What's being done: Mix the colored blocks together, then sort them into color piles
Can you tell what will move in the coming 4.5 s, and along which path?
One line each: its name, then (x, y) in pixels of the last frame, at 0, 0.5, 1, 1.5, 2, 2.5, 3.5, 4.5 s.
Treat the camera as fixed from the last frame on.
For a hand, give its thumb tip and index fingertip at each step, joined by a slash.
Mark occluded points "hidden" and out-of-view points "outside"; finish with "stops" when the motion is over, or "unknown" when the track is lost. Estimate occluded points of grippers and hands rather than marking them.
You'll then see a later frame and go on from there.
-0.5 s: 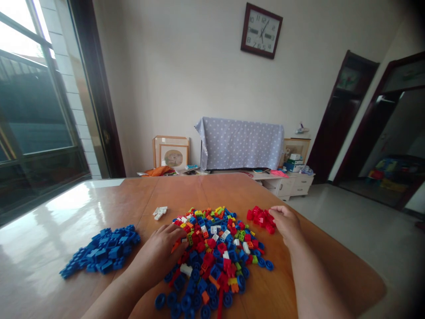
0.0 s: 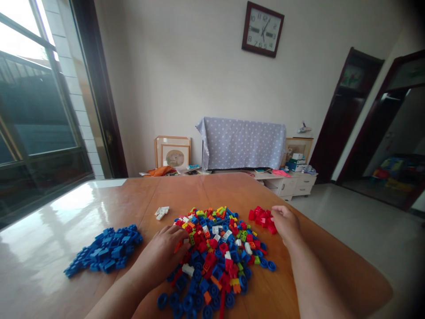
small red block: (243, 226) (243, 225) (274, 208) hidden hidden hidden hidden hidden
left hand: (190, 242)/(191, 243) (190, 245)/(194, 241) (190, 245)/(193, 243) (190, 245)/(192, 243) (199, 265)/(196, 230) (197, 254)/(198, 231) stops
right hand: (272, 212)/(270, 209) (245, 228)/(245, 222) (274, 208)/(275, 208) (277, 214)/(277, 210) (234, 221)/(231, 216) (210, 264)/(204, 241) (217, 254)/(207, 243) (217, 244)/(214, 239)

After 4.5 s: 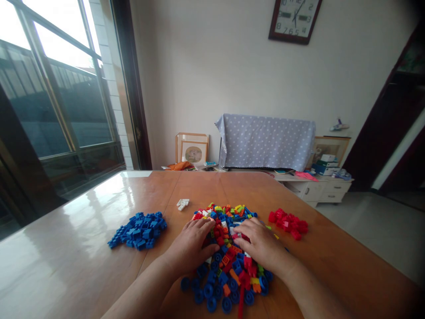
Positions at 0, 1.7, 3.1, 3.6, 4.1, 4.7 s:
left hand: (217, 248)/(219, 224) (214, 239)/(218, 225) (211, 236)/(215, 223) stops
right hand: (237, 240)/(233, 234) (293, 210)/(291, 209) (290, 220)/(289, 218) unknown

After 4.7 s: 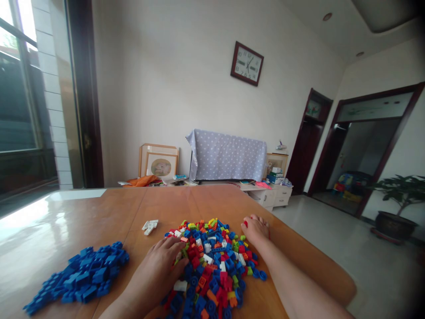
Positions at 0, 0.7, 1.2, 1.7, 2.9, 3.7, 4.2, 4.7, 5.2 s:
pile of mixed colored blocks: (208, 269) (208, 269) (208, 269) (201, 271) (203, 278) (205, 274) (205, 276) (211, 275) (208, 269)
left hand: (185, 258)/(189, 245) (185, 258)/(190, 245) (184, 258)/(186, 242) (197, 278)/(175, 237) (195, 278)/(174, 240) unknown
right hand: (244, 224)/(245, 223) (250, 216)/(248, 215) (229, 215)/(226, 219) (177, 227)/(179, 226) (195, 246)/(191, 248) (202, 228)/(204, 227) (205, 235)/(202, 235) (223, 236)/(223, 239) (219, 254)/(221, 253)

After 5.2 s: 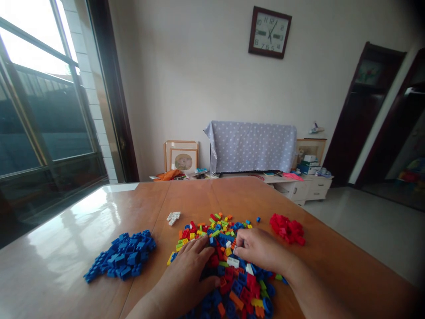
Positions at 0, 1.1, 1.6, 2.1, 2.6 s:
small white block: (234, 246) (222, 246) (239, 228) (237, 228) (237, 233)
left hand: (216, 283)/(217, 251) (216, 254)/(218, 251) (186, 233)/(190, 232) (188, 246)/(194, 245) (197, 263)/(204, 260)
right hand: (239, 251)/(241, 250) (229, 247)/(226, 248) (239, 228)/(233, 227) (239, 229)/(234, 224) (238, 232)/(234, 231)

